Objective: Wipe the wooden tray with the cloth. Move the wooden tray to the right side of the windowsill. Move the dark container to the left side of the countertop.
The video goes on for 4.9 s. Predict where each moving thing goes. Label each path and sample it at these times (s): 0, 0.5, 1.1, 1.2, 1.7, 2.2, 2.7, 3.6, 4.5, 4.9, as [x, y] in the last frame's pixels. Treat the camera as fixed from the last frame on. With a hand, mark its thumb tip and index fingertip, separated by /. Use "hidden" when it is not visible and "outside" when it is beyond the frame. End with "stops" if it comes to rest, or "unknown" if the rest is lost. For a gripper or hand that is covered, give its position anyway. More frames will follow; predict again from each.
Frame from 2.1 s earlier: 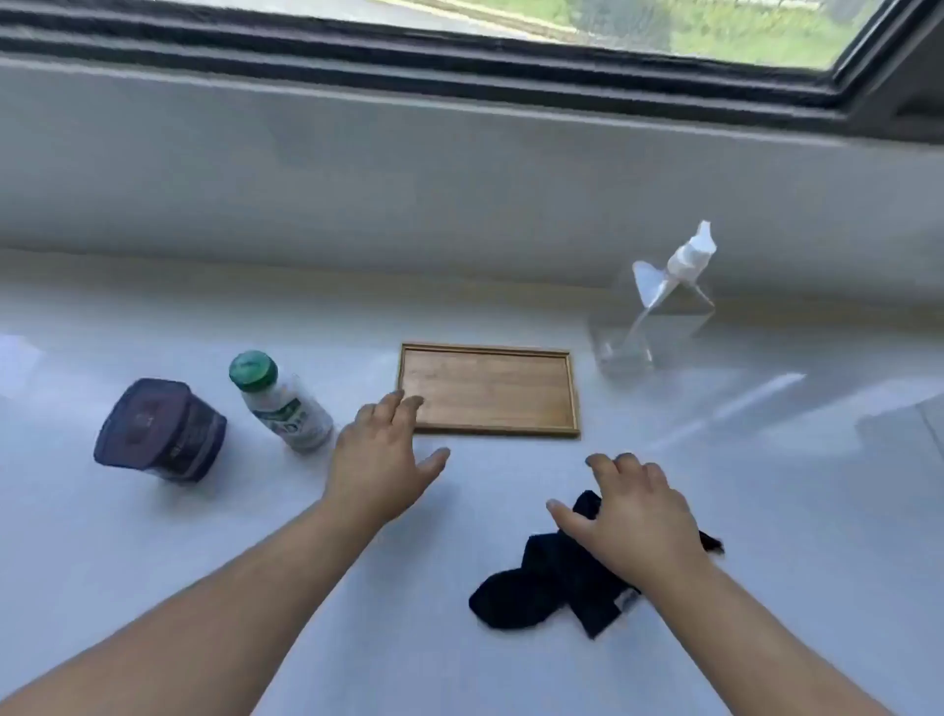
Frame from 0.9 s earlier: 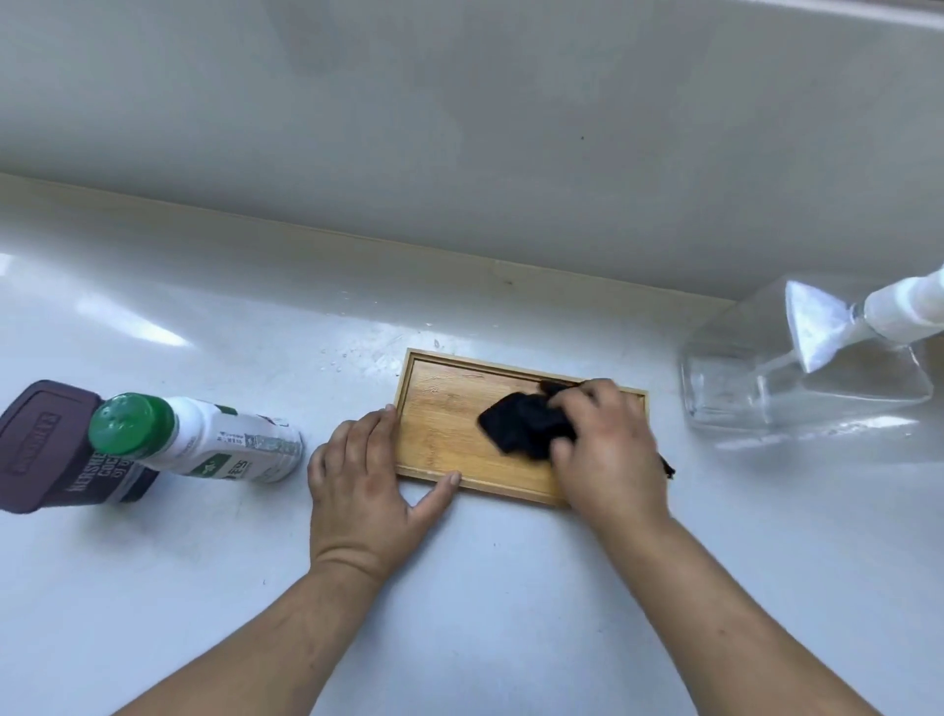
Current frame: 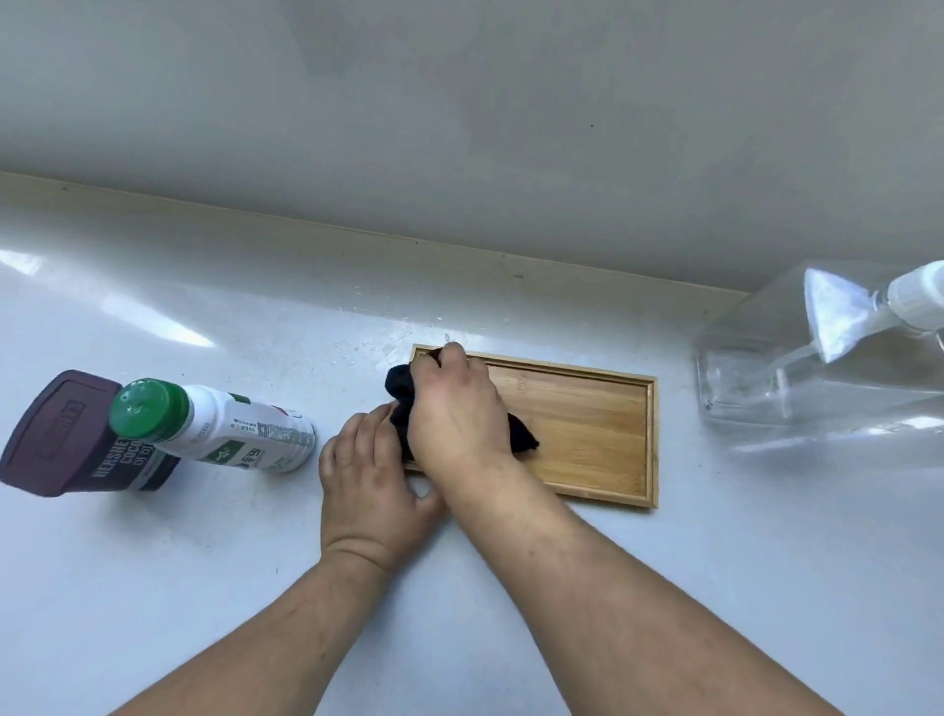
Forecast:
wooden tray: [534, 428] [534, 428] [534, 428] [534, 428] [571, 488] outside outside outside stops
black cloth: [413, 406] [443, 431] [483, 652] [531, 629] stops
left hand: [439, 470]/[392, 421] [459, 468]/[393, 418] [459, 464]/[396, 414] [446, 463]/[395, 416] [447, 514]/[451, 441] outside/[916, 587] outside outside outside outside
right hand: [432, 396]/[429, 371] [478, 431]/[464, 398] outside/[456, 625] [523, 573]/[538, 514] [798, 547]/[720, 506] outside outside outside outside outside

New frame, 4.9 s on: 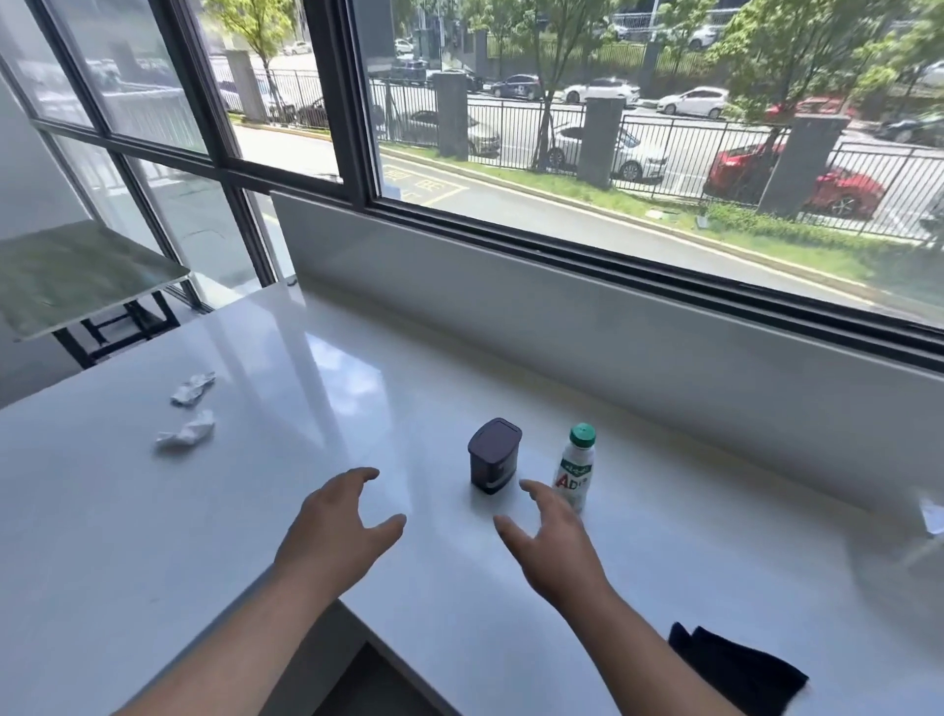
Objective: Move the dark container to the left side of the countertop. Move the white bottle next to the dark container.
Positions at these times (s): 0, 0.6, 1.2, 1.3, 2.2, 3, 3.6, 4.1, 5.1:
dark purple container: [494, 455] [497, 444] [309, 455] [217, 476] outside stops
white bottle with green cap: [574, 469] [574, 469] [574, 469] [574, 469] [574, 469] [574, 469] [570, 469] [456, 437] outside
left hand: [400, 511]/[373, 463] [501, 454]/[479, 414] [307, 466]/[297, 453] [215, 492]/[203, 478] outside [444, 446]/[447, 406] [587, 462]/[584, 433] [462, 424]/[458, 401] outside
right hand: [501, 516]/[522, 479] [506, 474]/[521, 458] [313, 484]/[317, 461] [217, 504]/[226, 482] outside [518, 462]/[535, 458] [576, 490]/[593, 486] [455, 443]/[462, 439] outside

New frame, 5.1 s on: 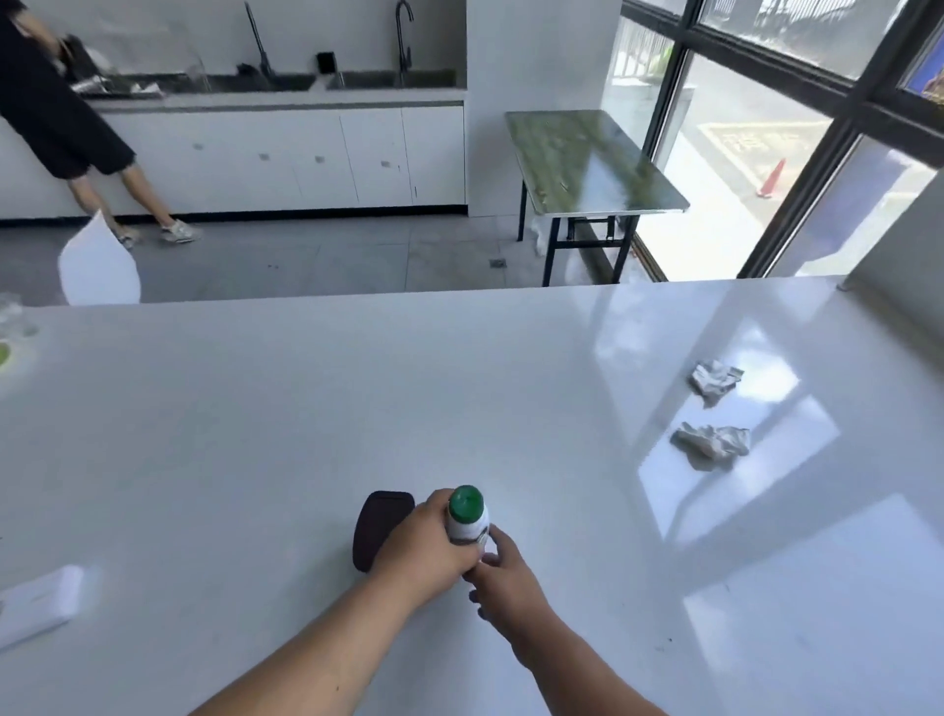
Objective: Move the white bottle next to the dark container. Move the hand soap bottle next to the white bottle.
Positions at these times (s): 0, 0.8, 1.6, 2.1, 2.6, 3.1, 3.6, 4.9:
clear soap pump bottle: hidden hidden hidden hidden hidden outside outside [590, 446]
left hand: [487, 542]/[473, 505] outside unknown
right hand: [464, 564]/[480, 525] outside unknown

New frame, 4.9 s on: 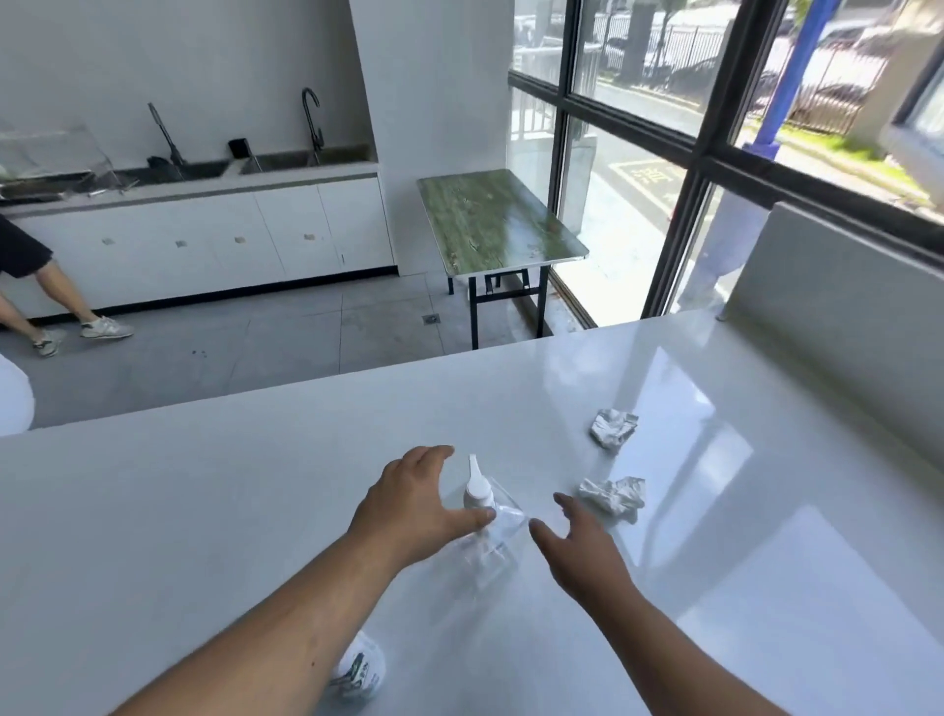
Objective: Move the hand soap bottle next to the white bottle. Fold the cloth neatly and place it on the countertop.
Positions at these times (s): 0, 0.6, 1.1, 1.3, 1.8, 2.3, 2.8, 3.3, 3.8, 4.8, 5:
left hand: [491, 511]/[449, 444] outside unknown
right hand: [531, 522]/[555, 494] outside unknown

